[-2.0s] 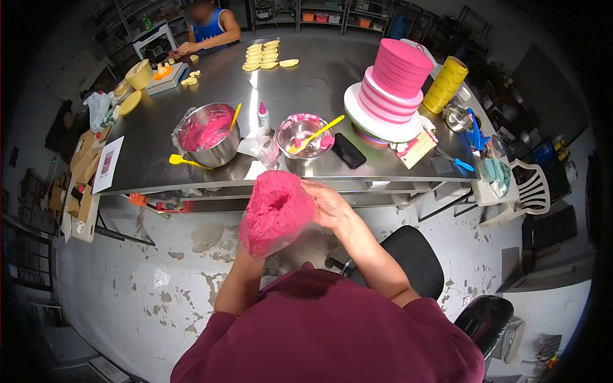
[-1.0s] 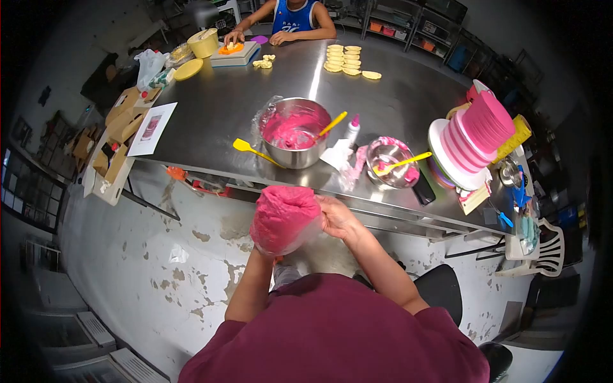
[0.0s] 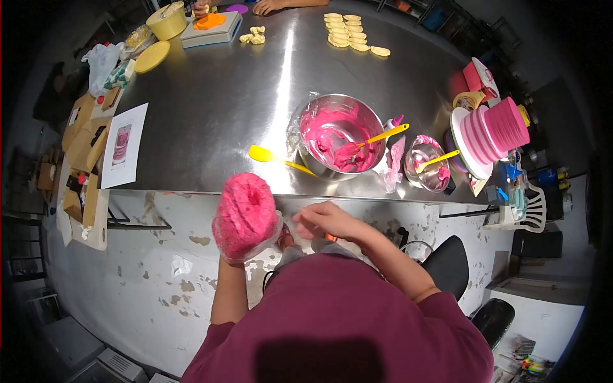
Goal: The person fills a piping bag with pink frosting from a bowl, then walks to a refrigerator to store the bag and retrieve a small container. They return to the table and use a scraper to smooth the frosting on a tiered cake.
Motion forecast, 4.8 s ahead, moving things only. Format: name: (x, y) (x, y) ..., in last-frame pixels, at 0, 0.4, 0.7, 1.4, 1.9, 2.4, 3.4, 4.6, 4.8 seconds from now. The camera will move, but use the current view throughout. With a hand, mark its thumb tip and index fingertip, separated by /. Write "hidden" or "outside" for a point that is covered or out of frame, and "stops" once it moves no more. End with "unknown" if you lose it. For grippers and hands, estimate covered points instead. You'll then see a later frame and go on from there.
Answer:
piping bag full of bright pink frosting: (246, 216) (225, 201) (235, 194) (271, 169) (266, 171) (253, 175) (254, 184) (252, 179) (247, 186)
yellow spatula coated in pink frosting: (372, 141) (364, 143) (361, 142) (333, 134) (334, 137) (342, 130) (371, 122) (360, 125) (363, 123)
left hand: (266, 215)/(255, 192) (248, 195)/(226, 175) (254, 187)/(230, 169) (291, 158)/(273, 144) (293, 165)/(279, 144) (272, 178)/(255, 155) (273, 180)/(249, 164) (273, 175)/(249, 158) (264, 182)/(241, 168)
right hand: (303, 210)/(299, 224) (384, 133)/(382, 122) (380, 131)/(379, 130) (372, 128)/(371, 122) (384, 127)/(376, 120) (394, 119)/(387, 113) (381, 104)/(379, 104) (366, 109)/(366, 110) (374, 106)/(375, 106)

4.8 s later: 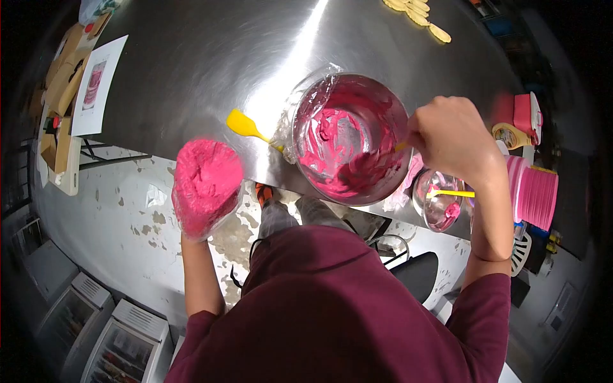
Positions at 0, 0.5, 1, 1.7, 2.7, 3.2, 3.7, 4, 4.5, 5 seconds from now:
piping bag full of bright pink frosting: (207, 186) (221, 185) (226, 187) (248, 203) (225, 198) (224, 198) (192, 207) (174, 238) (162, 282) (240, 350)
yellow spatula coated in pink frosting: (393, 150) (380, 172) (352, 130) (326, 176) (383, 147) (359, 136) (386, 144) stops
left hand: (230, 186)/(206, 155) (223, 175)/(219, 151) (236, 180)/(229, 148) (280, 199)/(289, 174) (249, 201)/(246, 177) (246, 199)/(246, 178) (214, 202)/(209, 180) (177, 230)/(180, 204) (193, 282)/(184, 267) (255, 344)/(243, 334)
right hand: (420, 136)/(420, 136) (414, 166)/(415, 165) (386, 139)/(389, 134) (389, 210)/(390, 205) (443, 178)/(446, 171) (391, 156)/(389, 143) (237, 246)/(226, 246) (228, 244)/(213, 240) (193, 300)/(175, 276) (258, 345)/(255, 356)

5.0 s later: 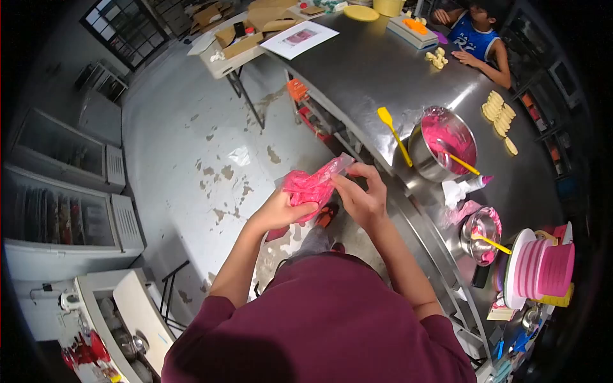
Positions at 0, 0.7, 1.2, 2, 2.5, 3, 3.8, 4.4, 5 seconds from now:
piping bag full of bright pink frosting: (306, 190) (222, 286) (175, 312) (291, 354) outside (420, 376) (442, 326) (448, 320) (448, 323)
left hand: (315, 206)/(315, 189) (216, 294)/(205, 268) (178, 312)/(182, 300) (270, 340)/(277, 337) (391, 379)/(395, 372) (418, 374)/(418, 365) (449, 329)/(448, 322) (444, 322)/(453, 315) (452, 329)/(453, 320)
right hand: (339, 184)/(338, 176) (235, 249)/(224, 246) (167, 293)/(167, 294) (332, 365)/(330, 355) outside outside (443, 349)/(478, 335) (448, 331)/(449, 331) (448, 337)/(448, 337)

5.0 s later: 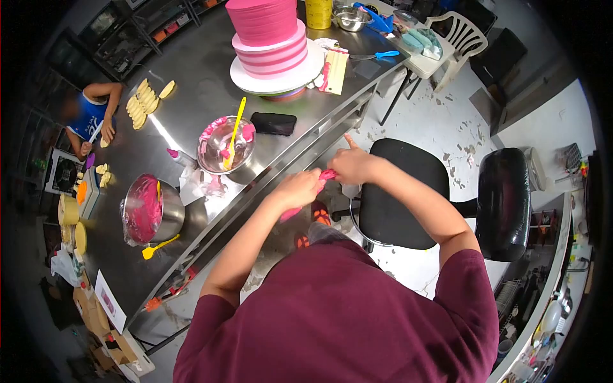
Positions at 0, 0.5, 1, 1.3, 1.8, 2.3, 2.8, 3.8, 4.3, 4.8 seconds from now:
piping bag full of bright pink frosting: (316, 186) (329, 155) (287, 144) (285, 169) (245, 209) (230, 349) outside outside outside outside
nearly empty pale pink piping bag: (210, 186) (210, 186) (210, 186) (210, 186) (210, 186) (210, 186) (210, 186) (206, 174) (219, 283) outside
left hand: (322, 182)/(313, 179) (316, 155)/(313, 142) (297, 163)/(296, 161) (287, 175)/(285, 176) (237, 209)/(235, 206) (209, 347)/(211, 339) outside outside outside outside
right hand: (337, 179)/(341, 174) (322, 142)/(323, 158) (303, 135)/(290, 143) (298, 163)/(278, 157) (242, 204)/(248, 209) (211, 332)/(224, 333) outside (204, 183)/(220, 177) (225, 288)/(223, 273) outside

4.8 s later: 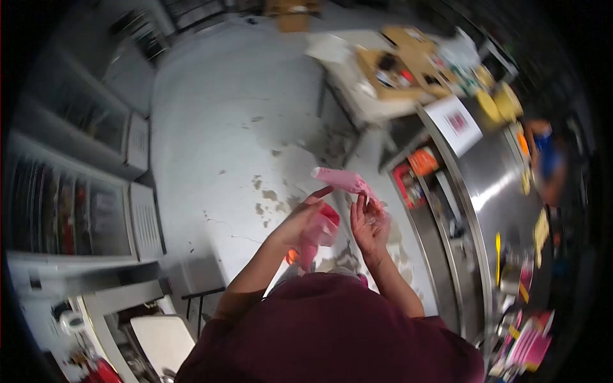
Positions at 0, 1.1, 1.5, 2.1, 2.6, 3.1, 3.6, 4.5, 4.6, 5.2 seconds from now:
piping bag full of bright pink frosting: (318, 233) (96, 131) (79, 120) (87, 111) (90, 105) (88, 102) (83, 105) (76, 89) (76, 89) hidden
nearly empty pale pink piping bag: (350, 184) (103, 130) (84, 119) (90, 119) (92, 106) (91, 99) hidden hidden hidden hidden
glass refrigerator door: (81, 110) (81, 110) (73, 103) (73, 104) (96, 52) (124, 40) (129, 48) (117, 57) (113, 60) (96, 104)
small clear container with beige contents: hidden hidden hidden hidden (78, 123) (78, 123) (78, 123) (83, 97) (84, 96) (111, 121)
left hand: (321, 200)/(332, 193) (91, 148)/(95, 143) (77, 134)/(80, 130) (85, 130)/(88, 130) (86, 119)/(88, 117) (81, 110)/(83, 107) (76, 111)/(74, 118) (89, 93)/(76, 101) (90, 91)/(76, 103) (115, 115)/(104, 125)
right hand: (381, 205)/(377, 199) (92, 113)/(87, 113) (61, 119)/(56, 121) (57, 119)/(57, 119) (98, 63)/(95, 55) (125, 34)/(128, 32) (132, 28)/(132, 27) (124, 35)/(122, 34) (121, 37)/(119, 37) (76, 87)/(79, 82)

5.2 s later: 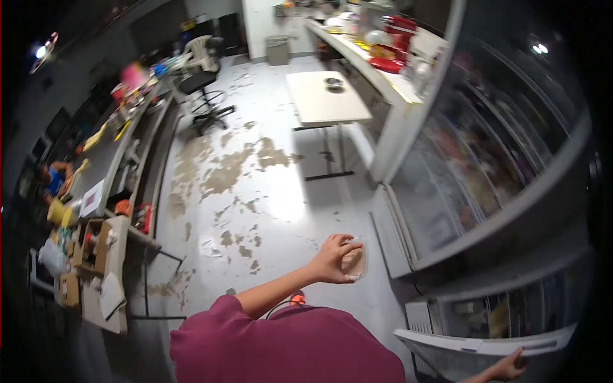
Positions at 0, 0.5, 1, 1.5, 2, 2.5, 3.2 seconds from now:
small clear container with beige contents: (352, 259) (250, 178) (202, 115) (173, 95) (158, 75) (125, 84) (126, 93)
left hand: (352, 277)/(361, 245) (256, 188)/(246, 164) (211, 117)/(195, 110) (178, 95)/(169, 92) (163, 75)/(154, 74) (128, 84)/(120, 85) (124, 94)/(116, 96)
right hand: (526, 344)/(524, 360) (423, 226)/(435, 229) (267, 134)/(267, 134) (244, 120)/(246, 122) (232, 96)/(235, 96) (179, 89)/(179, 90) (162, 78)/(163, 80)

